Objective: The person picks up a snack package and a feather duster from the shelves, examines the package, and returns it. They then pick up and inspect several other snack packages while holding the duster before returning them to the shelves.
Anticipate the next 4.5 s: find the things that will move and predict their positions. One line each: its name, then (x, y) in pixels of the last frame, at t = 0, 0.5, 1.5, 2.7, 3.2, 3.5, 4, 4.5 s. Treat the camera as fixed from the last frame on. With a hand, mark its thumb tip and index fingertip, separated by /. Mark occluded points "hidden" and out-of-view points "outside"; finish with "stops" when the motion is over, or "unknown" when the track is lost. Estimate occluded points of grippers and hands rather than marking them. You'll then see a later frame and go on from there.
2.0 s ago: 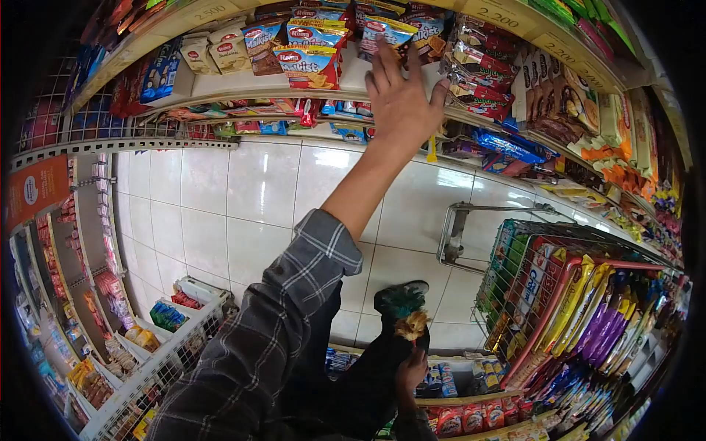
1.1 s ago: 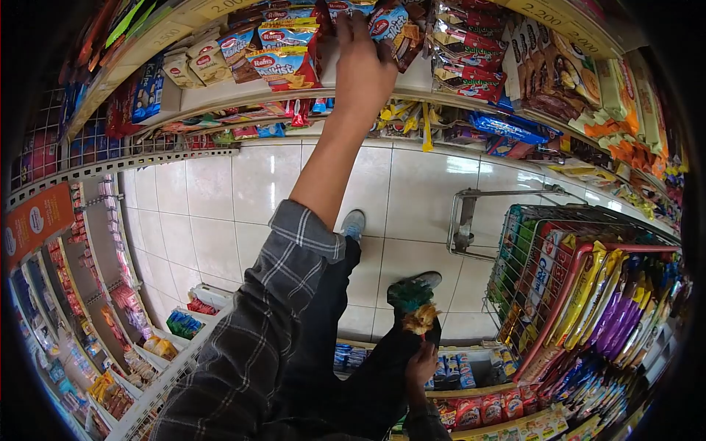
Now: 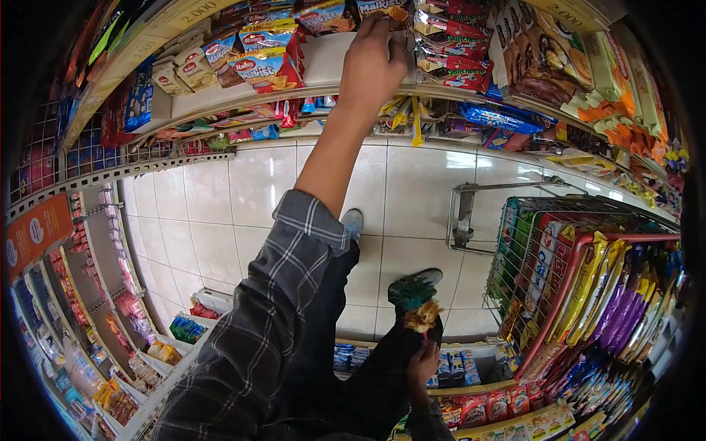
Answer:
green and tan feather duster: (420, 312) (421, 312) (417, 312) (418, 319) (464, 340) (475, 379) (494, 401) (504, 392)
blue Malkist cracker packet with yellow top: (327, 18) (327, 18) (339, 18) (344, 19) hidden hidden hidden hidden
left hand: (394, 42)/(394, 23) (385, 36)/(378, 13) (347, 30)/(334, 8) (440, 81)/(411, 47) (407, 367)/(405, 363) outside/(519, 431) unknown
right hand: (425, 345)/(426, 344) (426, 344)/(426, 343) (423, 345)/(422, 344) (421, 351)/(421, 349) (461, 368)/(461, 368) (459, 400)/(456, 397) (475, 417)/(468, 414) (480, 416)/(477, 413)

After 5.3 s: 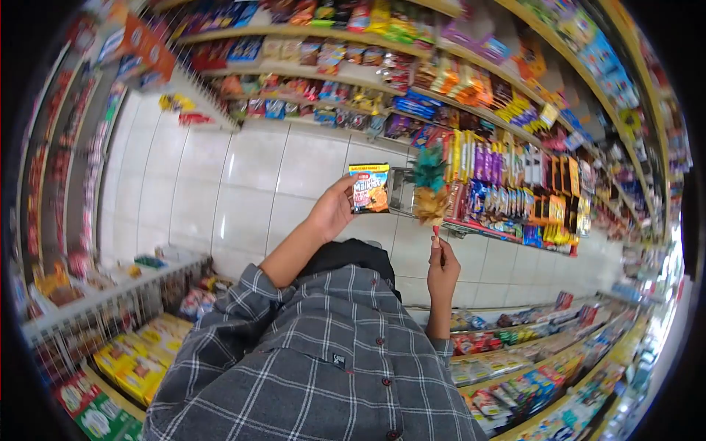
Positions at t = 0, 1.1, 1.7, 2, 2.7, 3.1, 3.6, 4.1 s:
green and tan feather duster: (431, 196) (376, 148) (376, 164) (374, 166) (295, 171) (322, 199) (420, 168) (391, 200)
blue Malkist cracker packet with yellow top: (370, 189) (373, 201) (298, 182) (292, 177) (299, 176) (317, 169) (379, 159) (372, 103)
left hand: (356, 178)/(369, 177) (347, 192)/(353, 182) (269, 168)/(302, 160) (271, 158)/(300, 155) (283, 163)/(313, 164) (303, 163)/(334, 163) (369, 144)/(385, 149) (377, 98)/(377, 100)
right hand: (434, 246)/(431, 243) (375, 205)/(382, 206) (387, 215)/(384, 213) (385, 214)/(384, 215) (326, 219)/(328, 211) (369, 231)/(369, 221) (442, 208)/(441, 207) (391, 220)/(398, 226)

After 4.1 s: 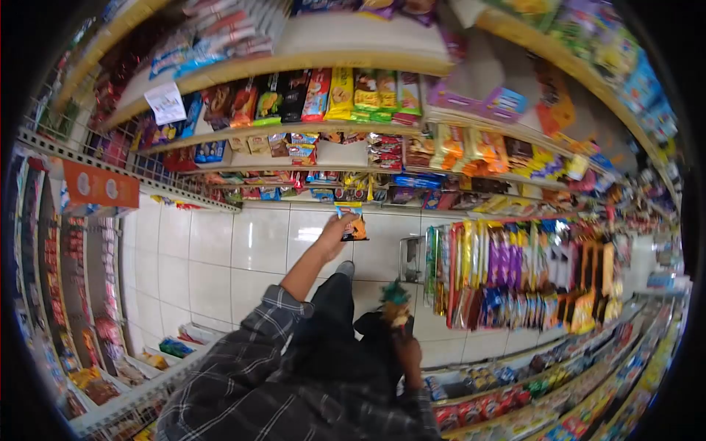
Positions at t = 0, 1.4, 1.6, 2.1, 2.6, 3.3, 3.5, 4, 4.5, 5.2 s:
green and tan feather duster: (395, 309) (368, 314) (368, 313) (369, 315) (369, 316) (371, 315) (374, 315) (415, 368) (422, 390) (545, 374)
blue Malkist cracker packet with yellow top: (351, 222) (340, 139) (335, 140) (329, 133) stops
left hand: (357, 214)/(359, 212) (346, 151)/(345, 137) (360, 158)/(353, 147) (354, 153)/(344, 139) (330, 165)/(325, 149) (313, 161)/(304, 145) (327, 208)/(322, 194) (510, 322)/(502, 317) (556, 306)/(547, 307) (426, 322)/(447, 317)
right hand: (394, 333)/(404, 334) (369, 337)/(375, 339) (369, 335)/(375, 337) (370, 337)/(376, 340) (370, 337)/(375, 340) (373, 338)/(377, 342) (375, 339)/(379, 343) (403, 384)/(399, 389) (411, 403)/(402, 406) (515, 405)/(513, 396)

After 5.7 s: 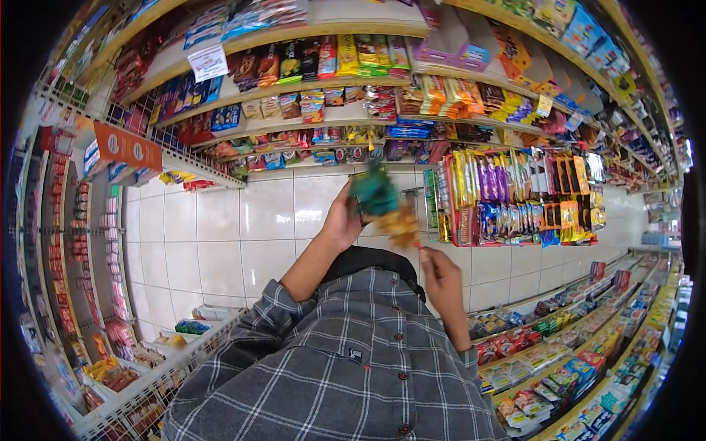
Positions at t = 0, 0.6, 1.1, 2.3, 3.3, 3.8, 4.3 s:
green and tan feather duster: (392, 215) (372, 137) (312, 190) (451, 177) (404, 151) (356, 102) (343, 85)
blue Malkist cracker packet with yellow top: (364, 201) (343, 190) (294, 191) (374, 204) (402, 205) (349, 132) (333, 101)
left hand: (350, 179)/(372, 180) (319, 170)/(331, 166) (276, 162)/(301, 151) (359, 176)/(378, 185) (391, 184)/(402, 183) (344, 196)/(342, 191) (331, 133)/(332, 122)
right hand: (426, 256)/(425, 249) (360, 197)/(367, 191) (354, 225)/(354, 221) (461, 228)/(455, 223) (418, 201)/(418, 201) (352, 131)/(359, 134) (335, 101)/(341, 102)

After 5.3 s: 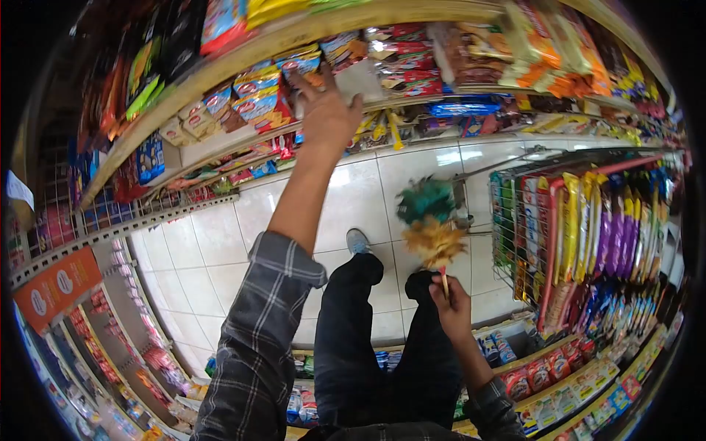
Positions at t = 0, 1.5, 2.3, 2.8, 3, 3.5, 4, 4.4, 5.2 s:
green and tan feather duster: (432, 232) (512, 384) (527, 376) (638, 385) hidden outside outside outside outside
blue Malkist cracker packet with yellow top: hidden (646, 311) (642, 322) (605, 393) (619, 409) outside outside outside outside
left hand: (360, 96)/(323, 66) (654, 301)/(650, 294) (653, 319)/(654, 289) (613, 396)/(618, 374) (611, 430)/(626, 397) outside outside outside outside
right hand: (434, 287)/(435, 283) (499, 399)/(489, 400) (512, 394)/(502, 394) (609, 410)/(608, 400) unknown

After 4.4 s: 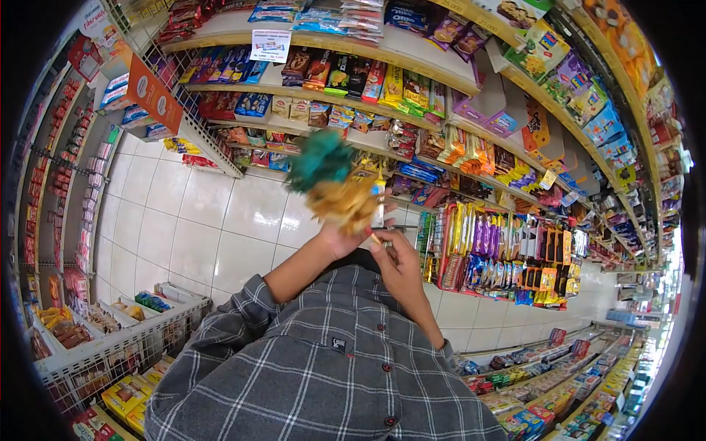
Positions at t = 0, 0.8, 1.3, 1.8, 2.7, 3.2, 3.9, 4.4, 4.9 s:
green and tan feather duster: (338, 192) (430, 175) (409, 160) (417, 169) (398, 192) (356, 171) (311, 249) (322, 284) (317, 286)
blue Malkist cracker packet with yellow top: (368, 205) (340, 186) (365, 206) (369, 220) (359, 203) (370, 217) (376, 144) (361, 124) (360, 124)
left hand: (353, 186)/(381, 185) (316, 163)/(354, 167) (347, 179)/(377, 192) (360, 199)/(371, 196) (338, 183)/(361, 184) (359, 199)/(376, 201) (334, 254)/(334, 255) (344, 290)/(341, 287) (338, 292)/(337, 291)
right hand: (372, 246)/(375, 238) (434, 225)/(431, 223) (380, 213)/(383, 208) (385, 219)/(389, 220) (414, 244)/(414, 240) (389, 236)/(390, 214) (377, 151)/(378, 149) (362, 130)/(371, 126) (363, 129)/(375, 116)

